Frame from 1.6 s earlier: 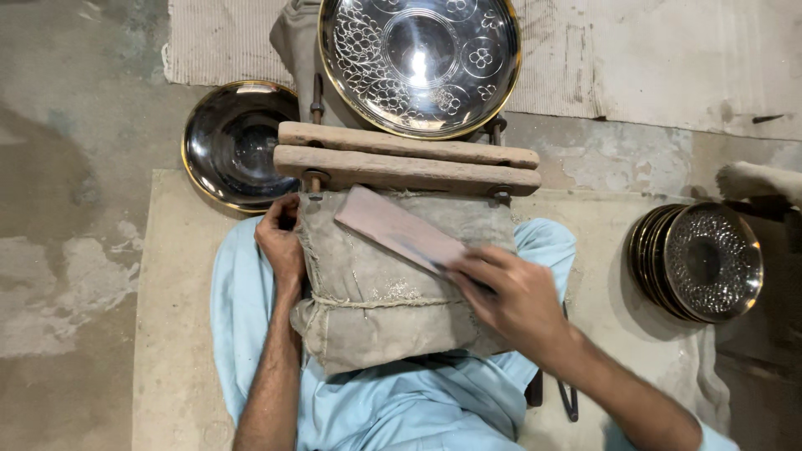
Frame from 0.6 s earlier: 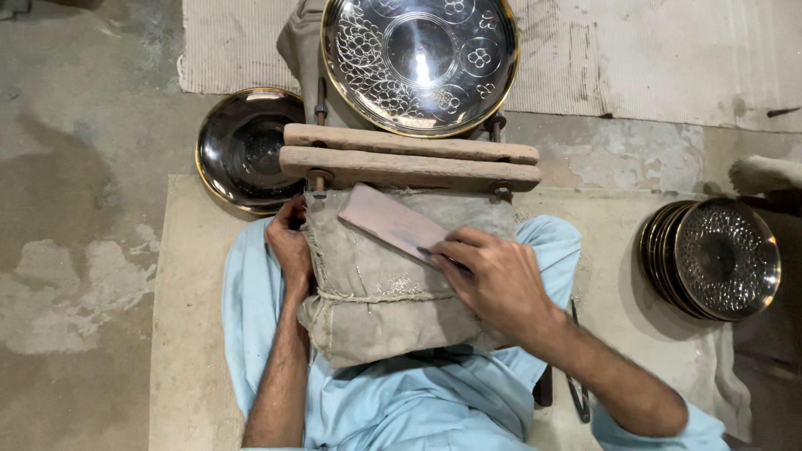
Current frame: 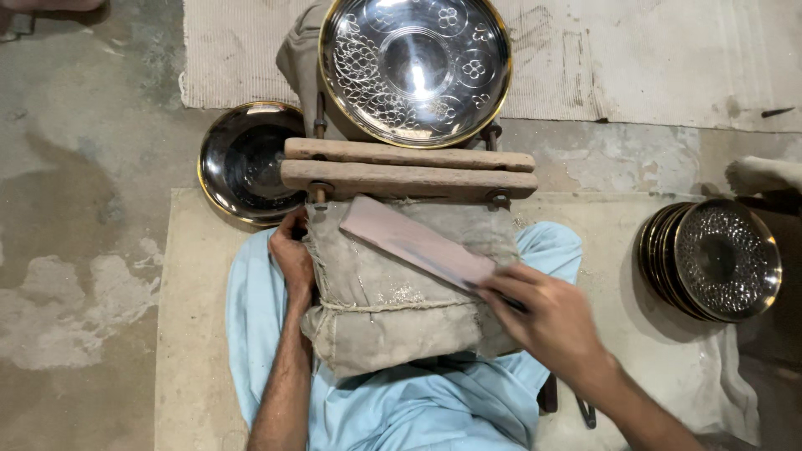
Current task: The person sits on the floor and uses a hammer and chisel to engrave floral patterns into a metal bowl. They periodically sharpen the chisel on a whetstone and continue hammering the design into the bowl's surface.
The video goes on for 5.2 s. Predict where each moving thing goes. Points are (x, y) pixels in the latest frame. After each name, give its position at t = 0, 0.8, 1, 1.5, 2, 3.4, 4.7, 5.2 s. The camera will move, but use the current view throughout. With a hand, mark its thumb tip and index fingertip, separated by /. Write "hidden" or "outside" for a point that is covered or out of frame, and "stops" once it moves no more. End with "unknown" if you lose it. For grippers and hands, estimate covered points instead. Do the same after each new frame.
small steel chisel: (499, 297) (463, 277) (501, 303) (481, 289) (464, 277) (446, 269) (470, 289) (481, 316)
left hand: (307, 224)/(302, 207) (299, 230)/(305, 207) (301, 227)/(306, 207) (305, 227)/(306, 208) (300, 224)/(303, 206) (314, 222)/(306, 209) (373, 274)/(376, 256) (436, 294)/(445, 290)
right hand: (482, 293)/(481, 283) (452, 276)/(449, 265) (485, 298)/(485, 285) (465, 284)/(469, 275) (451, 277)/(454, 266) (436, 269)/(439, 262) (453, 297)/(450, 271) (463, 327)/(459, 302)

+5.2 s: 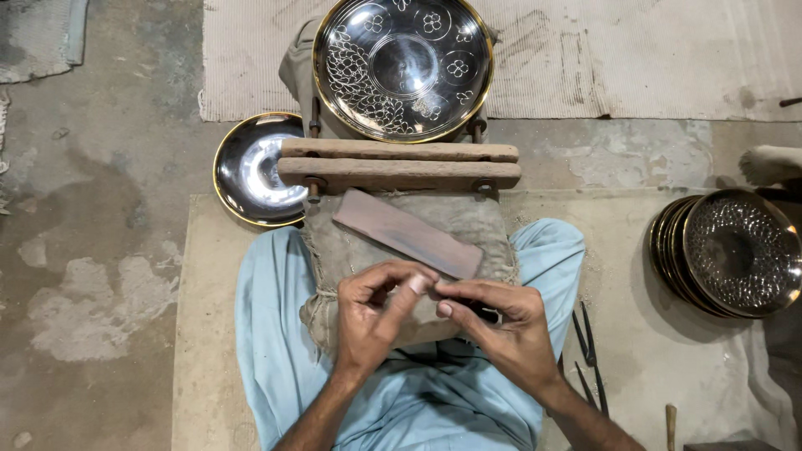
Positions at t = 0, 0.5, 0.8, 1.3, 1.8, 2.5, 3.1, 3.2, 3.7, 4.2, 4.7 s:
small steel chisel: (461, 301) (445, 295) (440, 295) (440, 295) (441, 297) (477, 284) (444, 265) (442, 264) (445, 266) (459, 274) (468, 279)
left hand: (417, 281)/(427, 277) (420, 288)/(426, 275) (420, 290)/(424, 275) (422, 292)/(424, 277) (415, 286)/(419, 271) (294, 228)/(292, 221) (311, 226)/(308, 218) stops
right hand: (444, 312)/(440, 288) (448, 305)/(439, 282) (448, 305)/(434, 284) (445, 306)/(435, 286) (443, 311)/(436, 288) (479, 293)/(475, 281) (448, 273)/(442, 258) (451, 275)/(445, 259) (450, 276)/(447, 260) (461, 281)/(457, 266) (465, 281)/(460, 268)

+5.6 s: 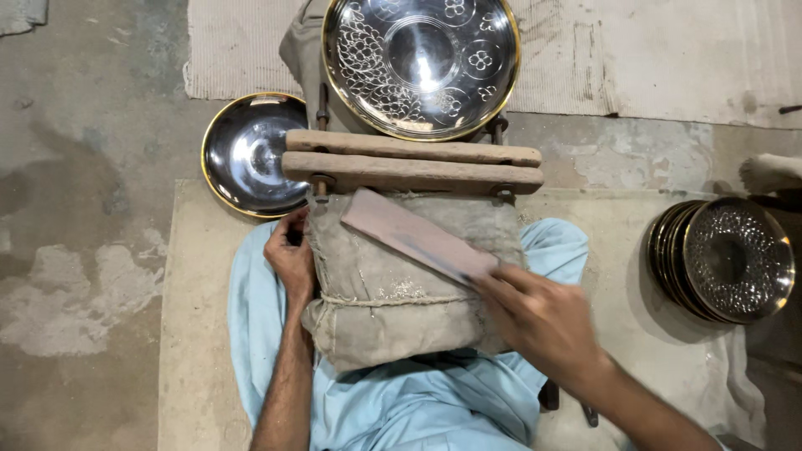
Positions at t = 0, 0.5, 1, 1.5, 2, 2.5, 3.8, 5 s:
engraved metal bowl with gold rim: (421, 53) (421, 53) (421, 53) (421, 53) (421, 53) (421, 53) (421, 53) (407, 16)
rectangular pink whetstone: (419, 238) (419, 238) (419, 238) (419, 238) (419, 238) (419, 238) (419, 238) (487, 235)
small steel chisel: (481, 287) (489, 294) (487, 293) (481, 289) (470, 281) (454, 268) (415, 335) (541, 246)
left hand: (312, 221)/(305, 208) (313, 224)/(305, 213) (313, 225)/(304, 213) (313, 226)/(304, 212) (313, 224)/(305, 209) (310, 221)/(303, 207) (371, 291)/(358, 257) outside
right hand: (477, 291)/(473, 274) (485, 298)/(483, 281) (485, 298)/(483, 283) (478, 295)/(474, 279) (467, 289)/(463, 274) (456, 277)/(447, 261) (386, 354)/(385, 335) (512, 278)/(527, 229)

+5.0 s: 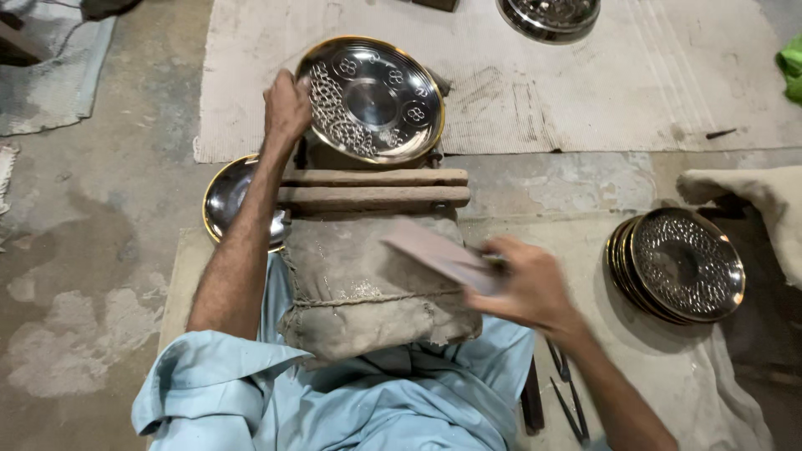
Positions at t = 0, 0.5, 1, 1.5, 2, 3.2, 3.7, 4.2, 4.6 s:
engraved metal bowl with gold rim: (371, 100) (506, 66) (410, 147) (376, 226) stops
rectangular pink whetstone: (441, 256) (610, 335) (592, 347) (558, 354) stops
small steel chisel: (494, 264) (634, 351) (613, 312) (474, 287) (499, 218) (517, 271) (520, 273) (485, 301) (356, 308)
thin rope: (353, 301) (353, 301) (353, 301) (353, 301) (353, 301) (256, 332) (295, 278) (295, 306) (295, 306)
left hand: (306, 76)/(303, 83) (431, 62)/(438, 43) (315, 145)/(313, 136) (312, 184)/(314, 179) (312, 257)/(312, 246) (164, 339)/(168, 344) (241, 247)/(240, 253) (205, 269)/(211, 269) (347, 308)/(370, 317)
right hand: (471, 294)/(482, 252) (603, 353)/(630, 354) (598, 303)/(594, 301) (456, 293)/(456, 275) (472, 213)/(474, 205) (491, 263)/(489, 253) (493, 267)/(492, 258) (462, 302)/(450, 283) (373, 364)/(346, 355)

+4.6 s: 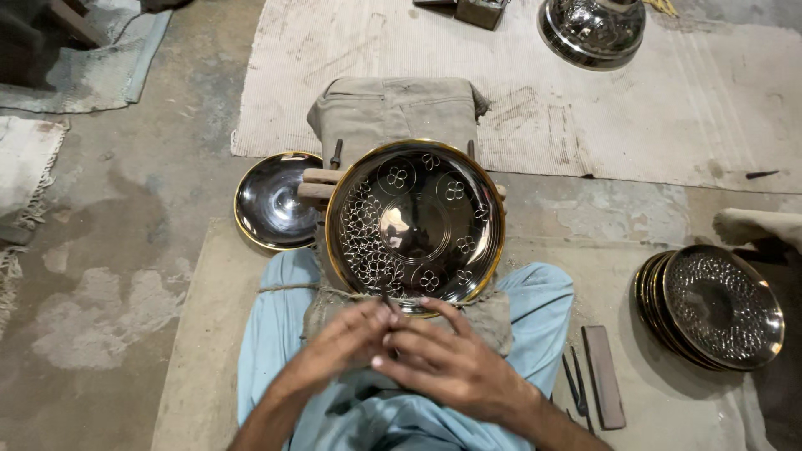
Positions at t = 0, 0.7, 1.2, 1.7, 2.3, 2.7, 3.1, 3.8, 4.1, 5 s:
small steel chisel: (391, 313) (332, 305) (325, 269) (305, 230) (426, 205) (450, 227) (458, 237) (454, 239) (448, 233) (420, 213)
wooden stick hammer: (552, 431) (552, 431) (552, 431) (552, 431) (562, 431) (620, 358) (569, 287) (539, 273) (568, 236) (497, 191)
left hand: (381, 313)/(401, 325) (346, 307)/(355, 285) (345, 269)/(343, 266) (319, 245)/(325, 227) (423, 235)/(428, 191) (432, 251)/(453, 214) (434, 256)/(463, 226) (434, 256)/(459, 225) (433, 255)/(455, 218) (420, 246)/(417, 206)
right hand: (406, 370)/(381, 357) (462, 346)/(459, 337) (492, 256)/(492, 255) (561, 301)/(561, 289) (558, 394)/(566, 384) (604, 380)/(612, 373) (557, 319)/(584, 284) (548, 302)/(566, 255) (556, 285)/(578, 232) (557, 243)/(541, 179)

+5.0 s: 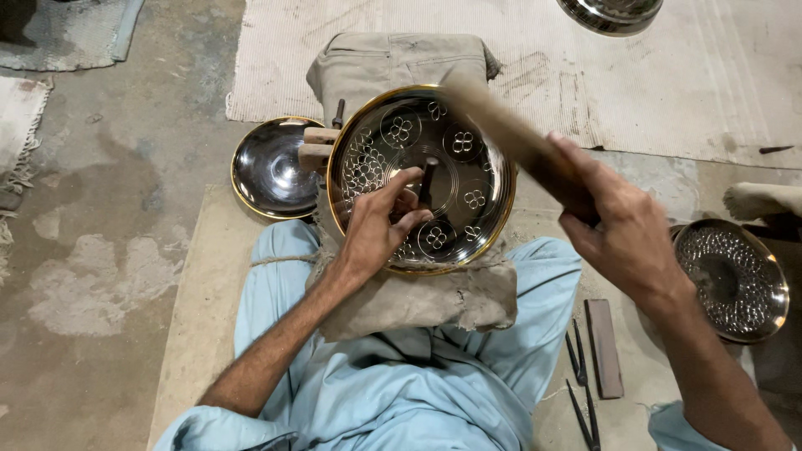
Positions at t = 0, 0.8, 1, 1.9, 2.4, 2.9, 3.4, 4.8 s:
small steel chisel: (427, 182) (460, 214) (461, 216) (465, 244) (465, 242) (456, 221) (450, 212) (407, 188)
wooden stick hammer: (526, 148) (536, 236) (528, 240) (516, 267) (524, 261) (577, 236) (574, 218) (484, 143)
left hand: (427, 216)/(424, 175) (443, 231)/(471, 202) (442, 233)/(472, 205) (432, 229)/(476, 235) (436, 227)/(474, 230) (436, 232)/(468, 207) (428, 230)/(459, 199) (412, 215)/(403, 181)
right hand: (567, 213)/(556, 146) (554, 270)/(566, 241) (549, 270)/(560, 249) (537, 272)/(547, 262) (538, 263)/(546, 253) (540, 254)/(561, 233) (541, 252)/(552, 230) (550, 194)/(524, 141)

